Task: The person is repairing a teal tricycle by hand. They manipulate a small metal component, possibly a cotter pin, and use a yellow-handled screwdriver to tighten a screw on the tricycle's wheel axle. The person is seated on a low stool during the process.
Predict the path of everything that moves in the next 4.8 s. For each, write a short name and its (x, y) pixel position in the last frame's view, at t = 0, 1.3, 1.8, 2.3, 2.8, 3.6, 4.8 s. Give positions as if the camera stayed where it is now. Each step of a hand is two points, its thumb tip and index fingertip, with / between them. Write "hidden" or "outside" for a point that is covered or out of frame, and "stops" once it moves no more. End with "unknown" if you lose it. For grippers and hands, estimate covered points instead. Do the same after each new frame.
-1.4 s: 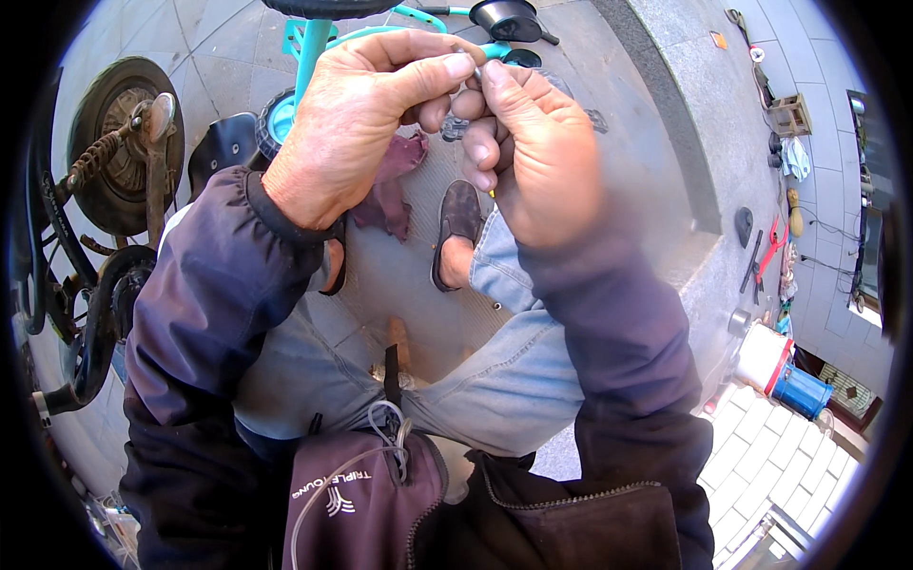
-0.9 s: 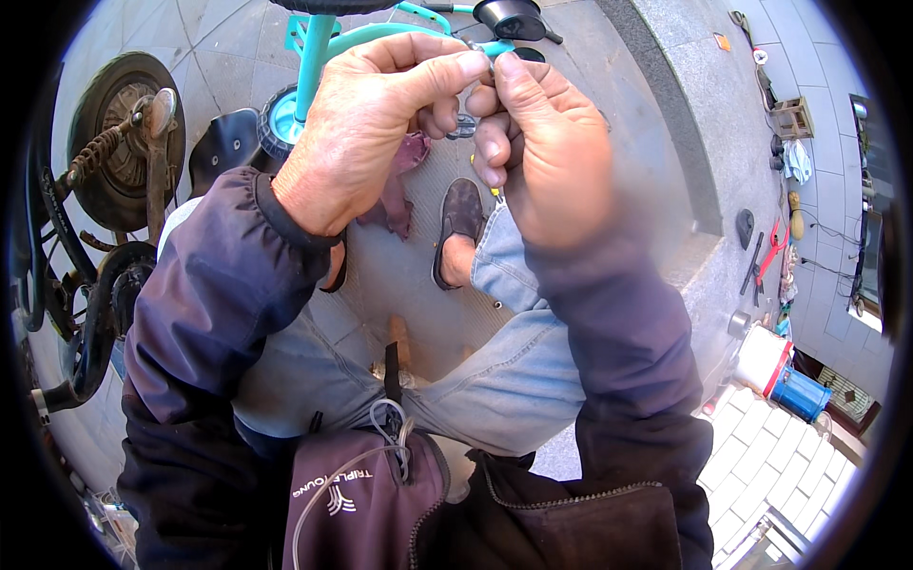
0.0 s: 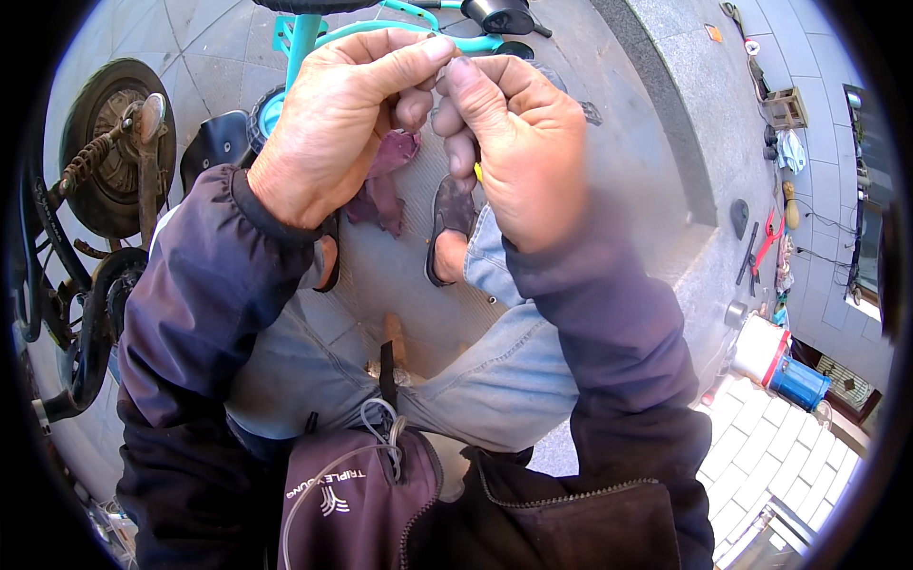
right hand: (466, 63)/(449, 97) (471, 58)/(449, 84) (483, 47)/(447, 87) (493, 53)/(461, 85) (494, 51)/(453, 79) stops

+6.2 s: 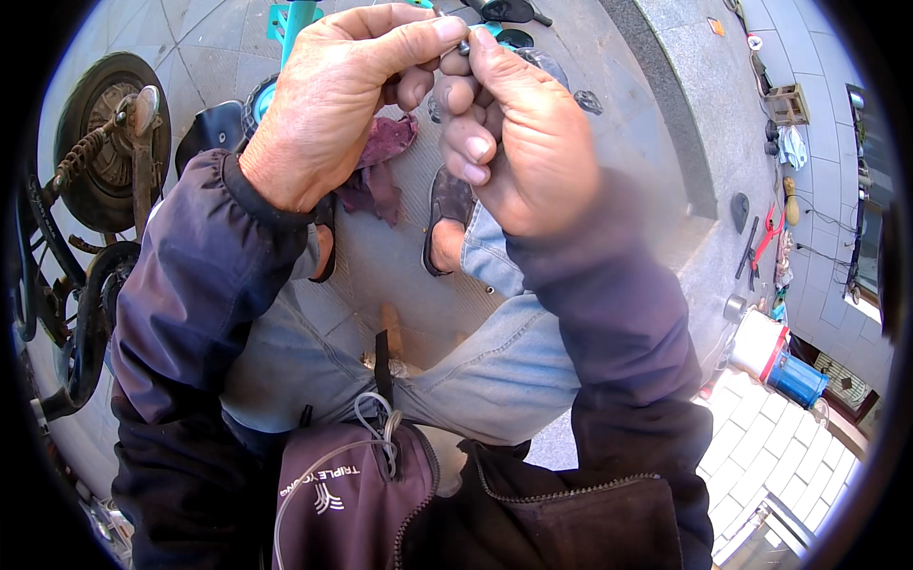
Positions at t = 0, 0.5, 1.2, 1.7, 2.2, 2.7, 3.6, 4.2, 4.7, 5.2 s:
right hand: (503, 32)/(453, 64) (500, 31)/(460, 68) (503, 33)/(469, 71) (505, 30)/(472, 61) (498, 38)/(469, 65) (495, 34)/(467, 62) (508, 31)/(483, 61) (513, 28)/(482, 56) (513, 34)/(474, 70) (505, 32)/(476, 63)

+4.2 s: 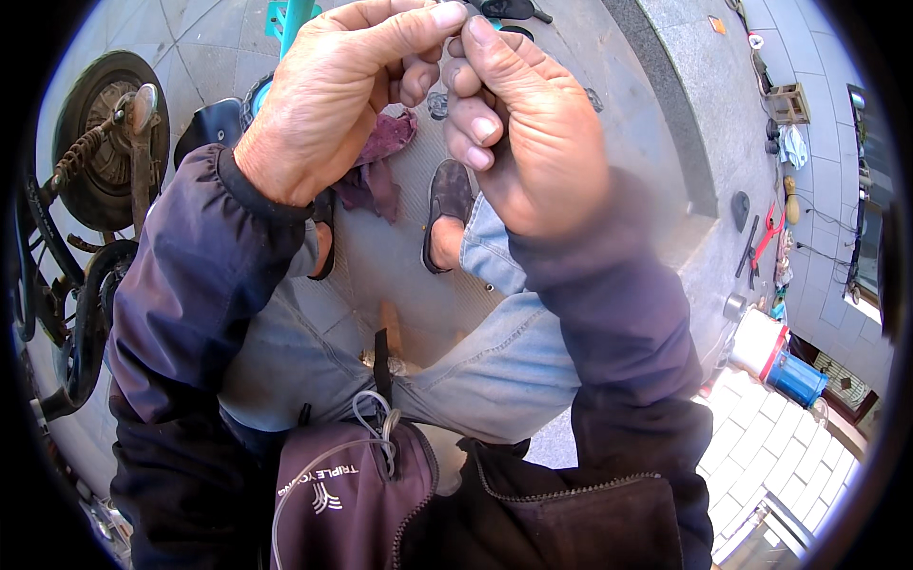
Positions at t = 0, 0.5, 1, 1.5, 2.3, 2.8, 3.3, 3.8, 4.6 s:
small silver screw with nut: (462, 27) (474, 37) (470, 41) (471, 42) (475, 46) (480, 52) (479, 46) (475, 52) (470, 60)
left hand: (441, 12)/(464, 27) (445, 17)/(472, 28) (447, 22)/(466, 27) (448, 23)/(466, 31) (456, 26)/(472, 35) (461, 30)/(476, 39) (461, 28)/(478, 33) (473, 47)/(475, 44) (461, 67)/(461, 56)
right hand: (514, 23)/(482, 50) (514, 29)/(474, 65) (506, 27)/(476, 58) (505, 28)/(464, 56) (505, 31)/(476, 71) (508, 33)/(478, 66) (510, 30)/(480, 68) (507, 37)/(479, 77) (473, 39)/(466, 56)

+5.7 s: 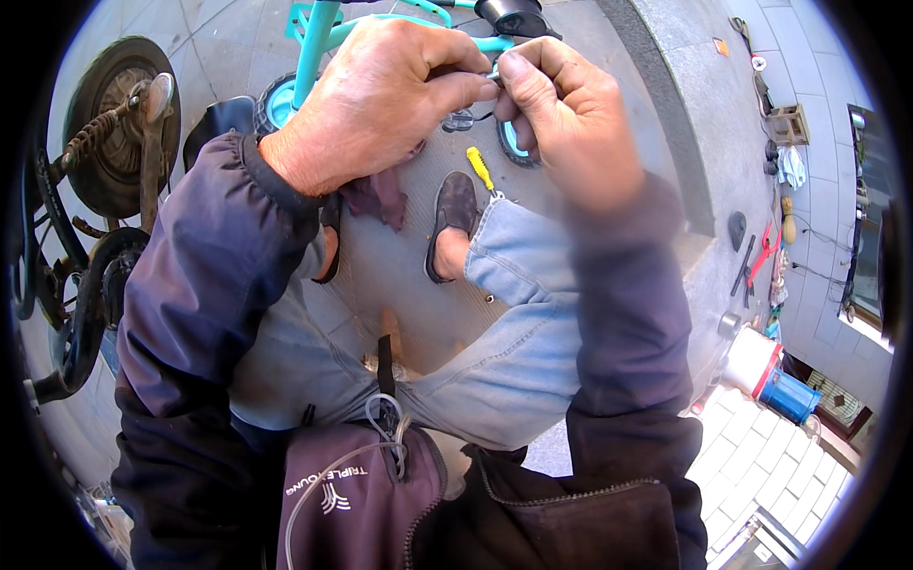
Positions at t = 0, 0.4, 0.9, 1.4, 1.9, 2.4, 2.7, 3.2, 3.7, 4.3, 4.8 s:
small silver screw with nut: (494, 76) (486, 75) (486, 86) (485, 91) hidden hidden hidden (497, 104) (518, 106) (446, 58) (480, 98)
yellow-handled screwdriver: (489, 187) (489, 187) (489, 187) (489, 187) (489, 187) (489, 187) (489, 187) (489, 187) (489, 187) (489, 187) (481, 168)
left hand: (475, 88)/(469, 81) (478, 95)/(473, 77) (481, 101)/(474, 90) (483, 105)/(475, 95) (492, 95)/(494, 76) (476, 123)/(470, 112) (480, 107)/(480, 89) (482, 120)/(476, 112) (511, 125)/(525, 130) (443, 66)/(446, 78) (469, 103)/(482, 95)
right hand: (506, 61)/(500, 83) (509, 57)/(501, 82) (495, 77)/(497, 88) (489, 83)/(503, 93) (492, 71)/(489, 91) (481, 104)/(498, 114) (487, 82)/(494, 104) (586, 47)/(568, 74) (687, 139)/(663, 154) (510, 229)/(516, 229) (474, 178)/(485, 167)

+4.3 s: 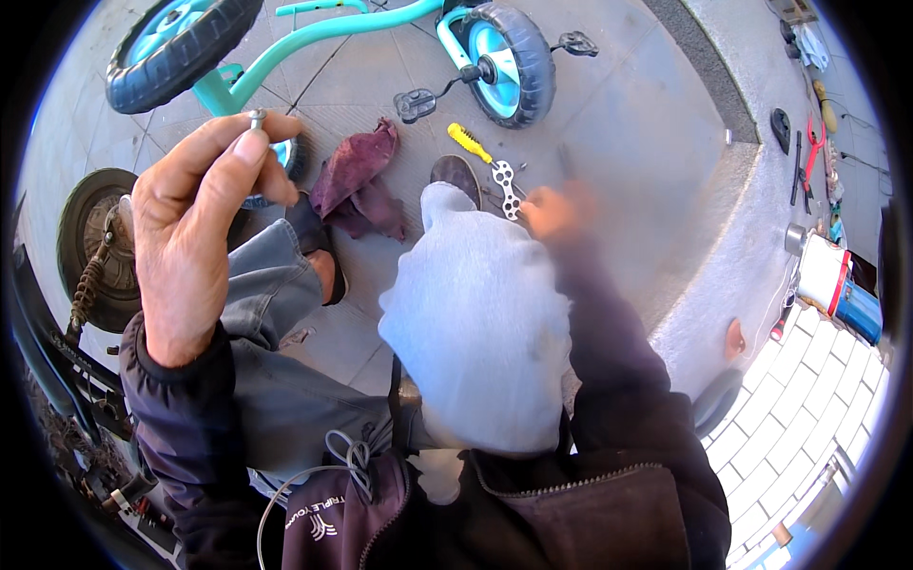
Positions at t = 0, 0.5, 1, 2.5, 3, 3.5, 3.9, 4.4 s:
small silver screw with nut: (255, 120) (327, 135) (343, 136) (305, 218) (308, 220) (307, 204) (252, 157) (146, 124)
yellow-handled screwdriver: (488, 158) (469, 144) (591, 165) (679, 69) (679, 81) (651, 79) (580, 66) (332, 92)
left hand: (245, 142)/(283, 132) (306, 158)/(337, 123) (332, 161)/(358, 142) (273, 241)/(332, 242) (281, 243)/(340, 240) (281, 224)/(326, 229) (223, 173)/(273, 156) (115, 139)/(148, 105)
right hand: (522, 201)/(530, 198) (470, 153)/(479, 136) (588, 149)/(604, 142) unknown

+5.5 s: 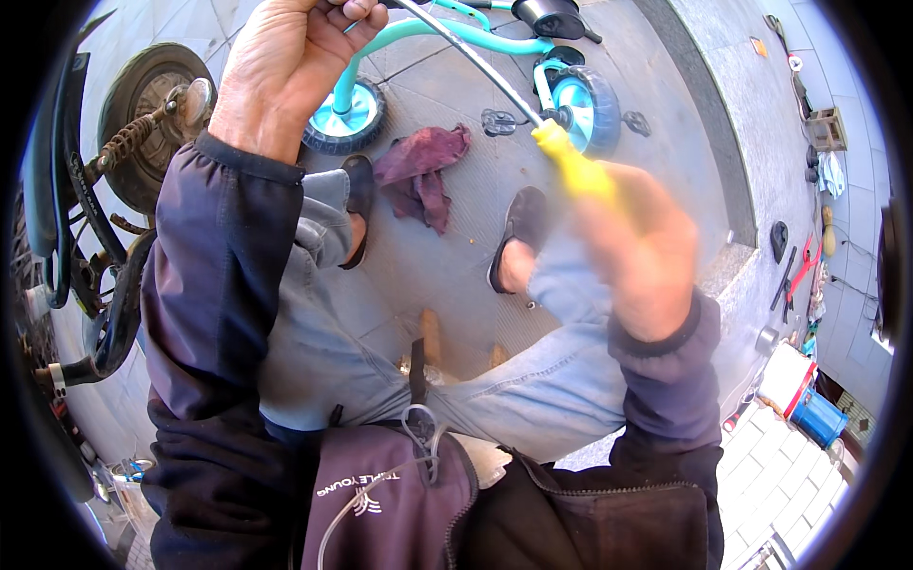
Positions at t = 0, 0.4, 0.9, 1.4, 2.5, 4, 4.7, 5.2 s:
yellow-handled screwdriver: (522, 104) (522, 117) (511, 130) (498, 114) (513, 99) (513, 96) (508, 89) (488, 107)
right hand: (584, 199)/(581, 179) (616, 189)/(568, 231) (594, 182)/(507, 234) (517, 226)/(530, 187) (583, 225)/(551, 214) (609, 205)/(542, 212) (563, 187)/(555, 156) (546, 177)/(505, 184)

